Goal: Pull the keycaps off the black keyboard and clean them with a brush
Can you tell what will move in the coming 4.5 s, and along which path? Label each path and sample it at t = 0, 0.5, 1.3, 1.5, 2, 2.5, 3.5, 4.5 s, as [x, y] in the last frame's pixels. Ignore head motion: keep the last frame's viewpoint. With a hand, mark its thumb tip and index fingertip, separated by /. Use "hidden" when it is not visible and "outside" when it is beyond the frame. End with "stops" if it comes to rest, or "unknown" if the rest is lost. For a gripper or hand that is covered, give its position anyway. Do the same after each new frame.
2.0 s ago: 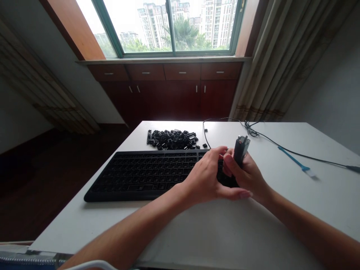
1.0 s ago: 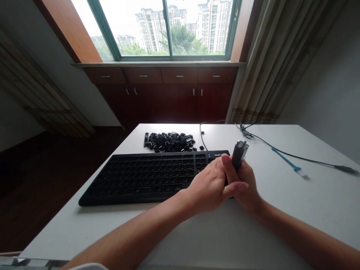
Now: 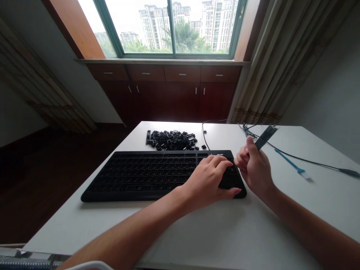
dark gray keycap puller: [258, 145] [252, 145] [253, 146] [252, 146] [246, 149] [243, 151] [243, 151] [225, 157]
left hand: [241, 193]/[234, 168] [226, 177]/[224, 173] [172, 136]/[172, 135] [185, 137]/[184, 137] [229, 196]/[217, 179] [231, 193]/[214, 183] stops
right hand: [248, 138]/[249, 158] [243, 139]/[245, 159] [241, 141]/[244, 160] [242, 141]/[241, 158] [237, 144]/[234, 162] [230, 150]/[233, 166] [230, 150]/[233, 166] [221, 159]/[229, 165]

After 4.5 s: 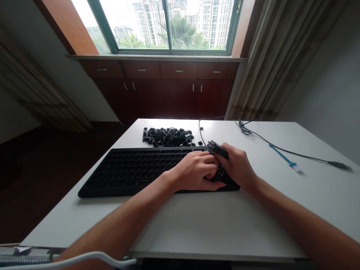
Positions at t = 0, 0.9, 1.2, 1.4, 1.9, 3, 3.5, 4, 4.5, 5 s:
dark gray keycap puller: [220, 152] [221, 141] [211, 147] [209, 151] [209, 150] [244, 138] [240, 139] [235, 141] [228, 143] [226, 143]
left hand: [225, 185]/[208, 178] [208, 166]/[206, 176] [222, 179]/[208, 170] [212, 176]/[197, 161] [229, 160]/[217, 148] [223, 177]/[221, 171] [189, 140]/[190, 140] [181, 137]/[180, 138] [210, 171]/[198, 171] [216, 191]/[203, 173]
right hand: [216, 154]/[224, 159] [210, 139]/[217, 156] [203, 153]/[208, 160] [201, 156]/[202, 161] [202, 156]/[206, 162] [232, 135]/[238, 151] [227, 137]/[234, 154] [225, 138]/[225, 154] [219, 141]/[219, 153] [217, 142]/[217, 153]

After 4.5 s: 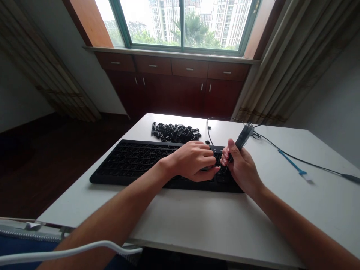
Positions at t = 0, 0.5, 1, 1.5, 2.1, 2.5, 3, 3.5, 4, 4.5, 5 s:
dark gray keycap puller: [240, 143] [237, 143] [230, 143] [227, 144] [229, 141] [245, 141] [250, 140] [245, 143] [240, 151] [237, 149] [233, 151]
left hand: [218, 169]/[206, 169] [222, 190]/[210, 171] [227, 189]/[213, 167] [247, 168]/[231, 150] [240, 159]/[233, 149] [222, 141]/[226, 146] [225, 184]/[225, 168] [224, 182]/[223, 169] stops
right hand: [231, 140]/[229, 153] [228, 141]/[226, 153] [223, 143]/[223, 156] [216, 147]/[214, 156] [217, 143]/[220, 156] [236, 135]/[237, 157] [242, 135]/[235, 152] [232, 142]/[230, 157] [227, 149]/[231, 163] [224, 149]/[227, 160] [223, 151]/[227, 161]

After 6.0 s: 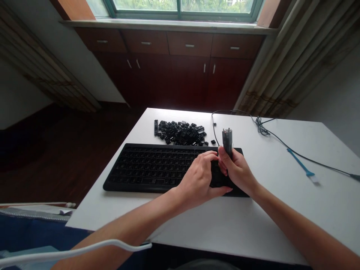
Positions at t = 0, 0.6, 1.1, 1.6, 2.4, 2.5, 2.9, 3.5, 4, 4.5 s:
dark gray keycap puller: [228, 147] [215, 171] [215, 175] [216, 169] [246, 147] [242, 148] [225, 158] [233, 157] [260, 149] [256, 146]
left hand: [229, 189]/[222, 159] [235, 196]/[222, 192] [238, 198]/[227, 182] [240, 197]/[226, 187] [228, 187]/[226, 173] [229, 188]/[227, 169] [241, 195]/[224, 152] [255, 201]/[240, 166] [243, 204]/[235, 159] [231, 181]/[231, 176]
right hand: [219, 153]/[221, 163] [212, 178]/[212, 176] [214, 177]/[218, 178] [214, 174]/[215, 174] [234, 146]/[236, 162] [232, 147]/[234, 163] [217, 162]/[217, 166] [221, 159]/[223, 169] [250, 149]/[244, 168] [250, 142]/[246, 161]

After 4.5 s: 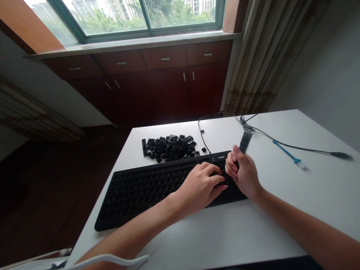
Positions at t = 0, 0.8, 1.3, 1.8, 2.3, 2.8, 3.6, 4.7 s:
dark gray keycap puller: [242, 149] [231, 154] [223, 180] [231, 174] [257, 149] [254, 150] [248, 150] [264, 159]
left hand: [228, 187]/[227, 182] [234, 197]/[220, 154] [243, 210]/[233, 172] [244, 207]/[233, 180] [222, 187]/[220, 184] [179, 141]/[182, 140] [166, 140]/[169, 140] [233, 196]/[230, 187]
right hand: [236, 146]/[237, 164] [224, 158]/[222, 171] [206, 186]/[218, 188] [212, 173]/[219, 183] [240, 143]/[247, 160] [236, 147]/[242, 160] [230, 149]/[238, 162] [253, 159]/[247, 154]

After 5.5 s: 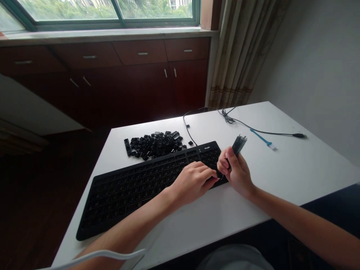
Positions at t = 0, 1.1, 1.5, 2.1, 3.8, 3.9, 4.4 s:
dark gray keycap puller: [236, 149] [217, 156] [228, 154] [233, 143] [214, 162] [215, 162] [225, 138]
left hand: [217, 179]/[217, 179] [225, 191]/[214, 152] [246, 196]/[227, 153] [219, 180]/[218, 171] unknown
right hand: [230, 148]/[228, 164] [213, 165]/[214, 172] [223, 160]/[222, 170] [228, 143]/[225, 158] [205, 170]/[208, 164] [206, 169]/[210, 164] [217, 144]/[217, 148]

